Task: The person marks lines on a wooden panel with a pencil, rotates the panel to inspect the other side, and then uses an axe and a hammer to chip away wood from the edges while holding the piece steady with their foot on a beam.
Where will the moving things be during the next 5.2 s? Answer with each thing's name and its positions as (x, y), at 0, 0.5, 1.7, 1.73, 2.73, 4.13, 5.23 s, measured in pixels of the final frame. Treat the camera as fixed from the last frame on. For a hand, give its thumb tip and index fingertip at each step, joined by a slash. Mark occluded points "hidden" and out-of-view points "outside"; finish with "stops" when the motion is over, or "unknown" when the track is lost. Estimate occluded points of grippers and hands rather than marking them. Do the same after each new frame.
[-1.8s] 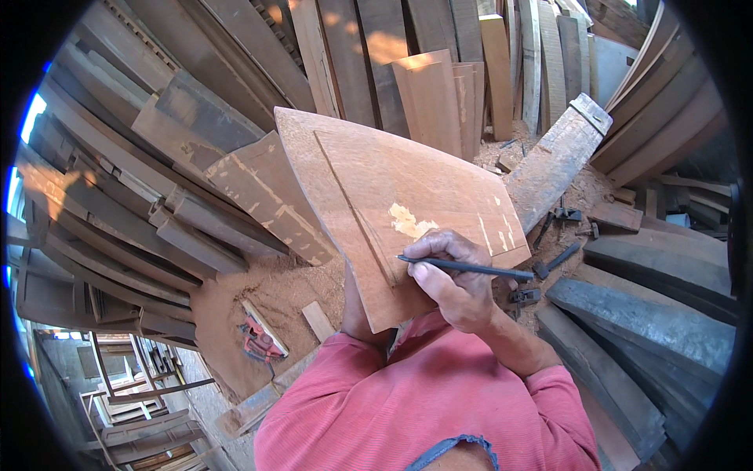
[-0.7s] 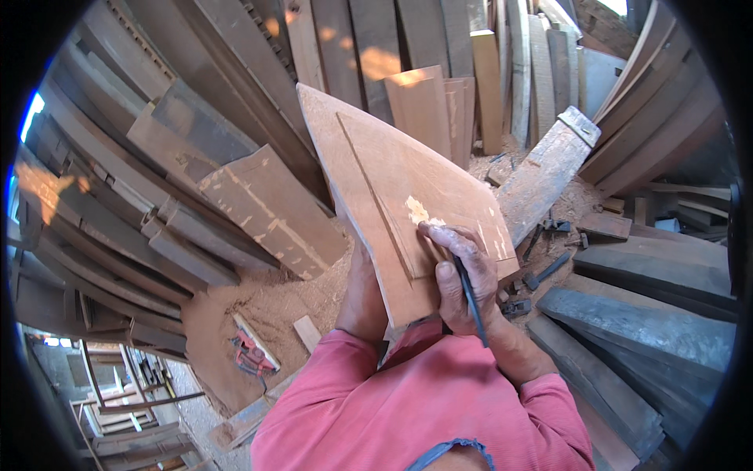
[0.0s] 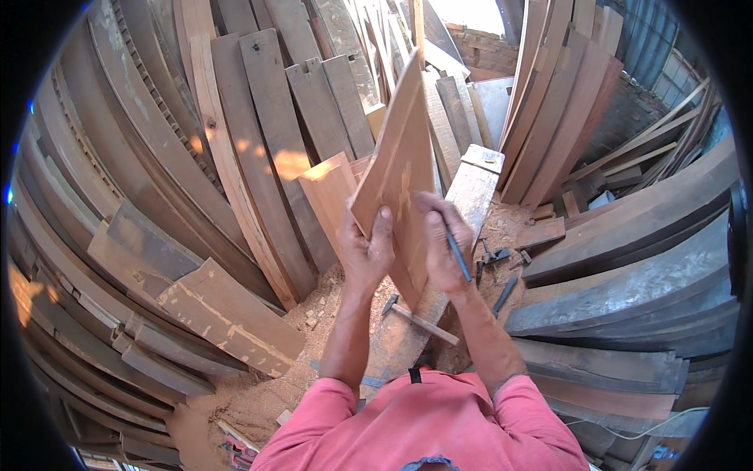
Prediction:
wooden panel with yellow filler patches: (400, 183) (424, 178) (545, 216) (549, 218) (478, 284) (449, 268) hidden
dark pencil: (456, 251) (522, 217) (662, 304) (661, 309) (543, 383) (506, 319) (517, 282)
left hand: (385, 208)/(374, 188) (385, 149)/(383, 137) (509, 179)/(491, 163) (508, 180)/(490, 167) (509, 262)/(501, 251) (444, 280)/(446, 257) unknown
right hand: (440, 211)/(431, 195) (512, 189)/(514, 181) (652, 269)/(649, 266) (651, 273)/(648, 271) (541, 360)/(533, 355) (510, 305)/(510, 305) (506, 274)/(505, 271)

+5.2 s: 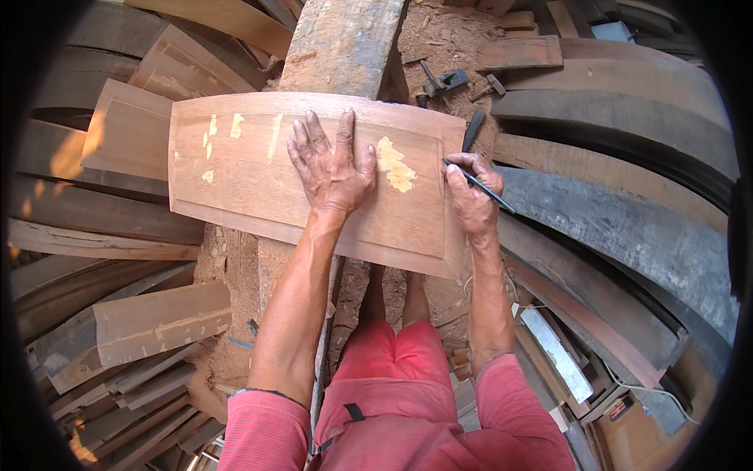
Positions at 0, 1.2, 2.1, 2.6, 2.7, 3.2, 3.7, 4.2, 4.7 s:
right hand: (452, 169)/(451, 160) (452, 158)/(451, 150) (453, 165)/(451, 158) (453, 170)/(451, 166) (453, 170)/(451, 166) (454, 171)/(451, 168) (454, 177)/(452, 172) (453, 182)/(451, 179) (454, 187)/(452, 184)

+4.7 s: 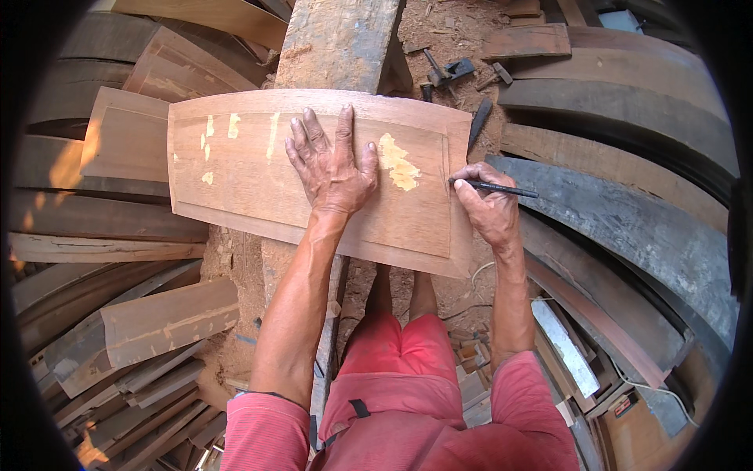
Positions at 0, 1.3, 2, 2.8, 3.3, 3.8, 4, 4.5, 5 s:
wooden panel with yellow filler patches: (315, 177) (333, 172) (320, 167) (310, 159) (303, 153) (320, 159) (343, 160) (334, 171) (337, 172)
dark pencil: (494, 187) hidden hidden hidden hidden hidden hidden (418, 175) (418, 175)
dark-handled axe: (479, 122) (479, 122) (479, 122) (479, 122) (479, 122) (479, 122) (479, 122) (479, 122) (452, 130)
left hand: (367, 145)/(348, 107) (360, 143)/(340, 107) (363, 145)/(347, 105) (355, 141)/(352, 101) (351, 144)/(347, 104) (341, 149)/(341, 109) (339, 148)/(330, 109) (329, 154)/(301, 107) (332, 146)/(300, 97)
right hand: (462, 185)/(460, 182) (445, 237)/(453, 230) (447, 243)/(427, 239) (524, 414)/(500, 419) (392, 309)/(385, 312) (460, 203)/(461, 198) (461, 183)/(461, 175) (474, 133)/(468, 136) (449, 143)/(459, 142)

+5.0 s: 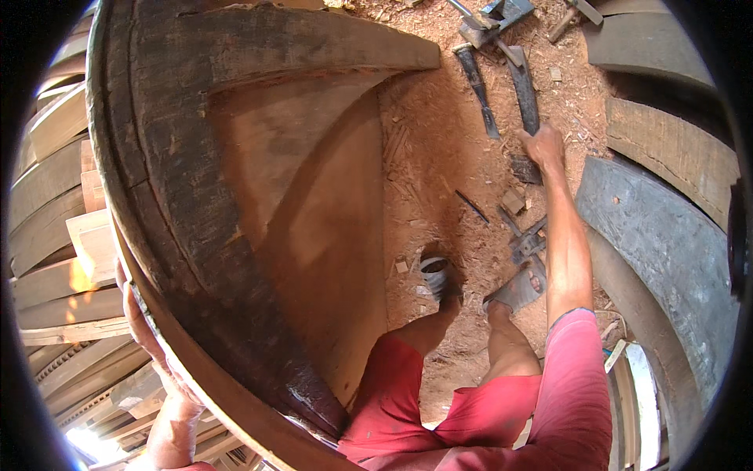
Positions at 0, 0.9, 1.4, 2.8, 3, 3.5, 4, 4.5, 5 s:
wooden panel with yellow filler patches: (194, 371) (206, 351) (195, 317) (228, 228) (226, 247) (203, 265) (197, 274) (204, 276) (179, 297)
dark-handled axe: (527, 112) (472, 121) outside outside outside outside outside outside outside
chisel with pale mushroomed handle end: (476, 88) (464, 84) (539, 330) hidden hidden (552, 353) (502, 256) (496, 246) (465, 288)
wooden-handled hammer: (270, 458) (270, 458) (270, 458) (348, 425) (350, 419) (330, 426) (321, 458) (321, 458) hidden
left hand: (164, 343)/(117, 262) (176, 352)/(126, 271) (216, 299)/(169, 246) (345, 434)/(335, 424) (343, 431)/(330, 416) (319, 435)/(304, 422) outside/(364, 463) outside (259, 427)/(268, 423)
right hand: (525, 136)/(541, 131) (468, 135)/(479, 138) (452, 398)/(477, 372) (431, 424)/(449, 414) (420, 430)/(437, 418) (409, 410)/(430, 394) (406, 382)/(429, 362) (405, 372)/(449, 353) (385, 403)/(442, 377)

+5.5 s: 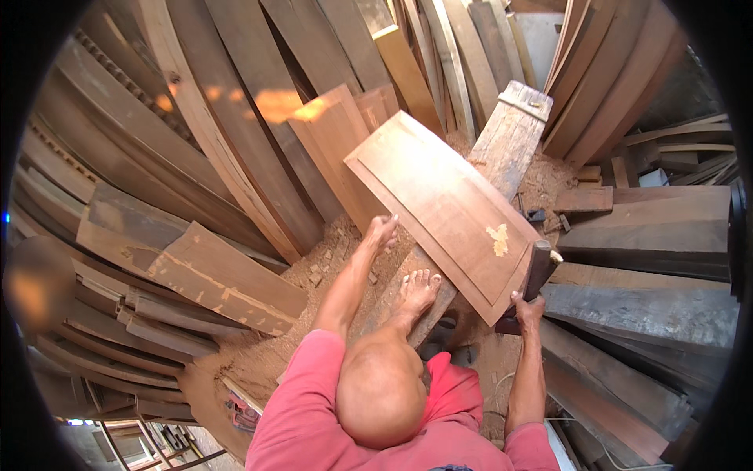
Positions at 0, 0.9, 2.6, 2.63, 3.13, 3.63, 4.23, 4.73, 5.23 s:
wooden panel with yellow filler patches: (449, 212) (395, 249) (382, 256) (387, 257) (389, 255) (390, 254) (383, 252) (402, 254) (383, 254)
dark-handled axe: (533, 279) (530, 281) (514, 267) (514, 266) (515, 281) (513, 278) (514, 282) (519, 278) (487, 289)
chisel with pale mushroomed handle end: (552, 264) hidden hidden hidden (523, 253) (523, 250) (525, 256) hidden hidden
plain reddish wooden panel: (333, 147) (333, 147) (333, 147) (333, 147) (340, 143) (354, 129) (359, 133) stops
left hand: (397, 217)/(394, 223) (372, 272)/(374, 272) (318, 203)/(302, 195) (317, 190)/(297, 184) (319, 139)/(302, 142) (331, 128)/(328, 125) (331, 136)/(318, 144) (361, 217)/(352, 208) (353, 201)/(345, 192)
right hand: (514, 294)/(519, 296) (508, 302)/(512, 302) (495, 291)/(500, 288) (496, 293)/(500, 290) (495, 305)/(502, 298) (496, 303)/(504, 294) (493, 305)/(500, 298) (492, 294)/(500, 293) (457, 300)/(463, 303)

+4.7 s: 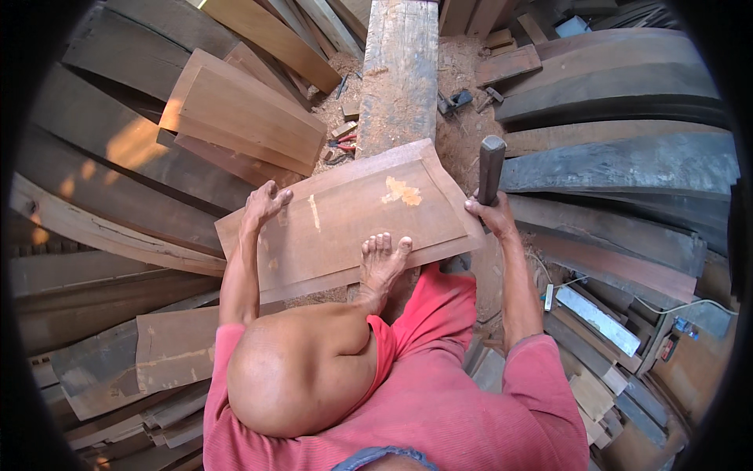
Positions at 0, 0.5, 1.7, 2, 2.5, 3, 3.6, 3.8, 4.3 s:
wooden panel with yellow filler patches: (351, 220) (330, 229) (319, 246) stops
dark-handled axe: (488, 177) (459, 202) (482, 258) (477, 282) (480, 283) (573, 306) (465, 221) (458, 186) (492, 187)
chisel with pale mushroomed handle end: hidden hidden (400, 123) (402, 132) (406, 144) (403, 145) (399, 167) (397, 174) (391, 149)
left hand: (287, 196)/(273, 192) (270, 184)/(257, 179) (439, 129)/(431, 133) (435, 135)/(428, 131) (434, 143)/(425, 134) (432, 145)/(422, 140) (427, 168)/(419, 159) (423, 177)/(423, 159) (422, 147)/(413, 134)
right hand: (467, 206)/(474, 201) (433, 229)/(440, 228) (445, 251)/(461, 217) (479, 265)/(459, 247) (477, 292)/(476, 263) (543, 294)/(583, 257) (465, 215)/(470, 191) (452, 208)/(459, 184) (458, 217)/(466, 200)

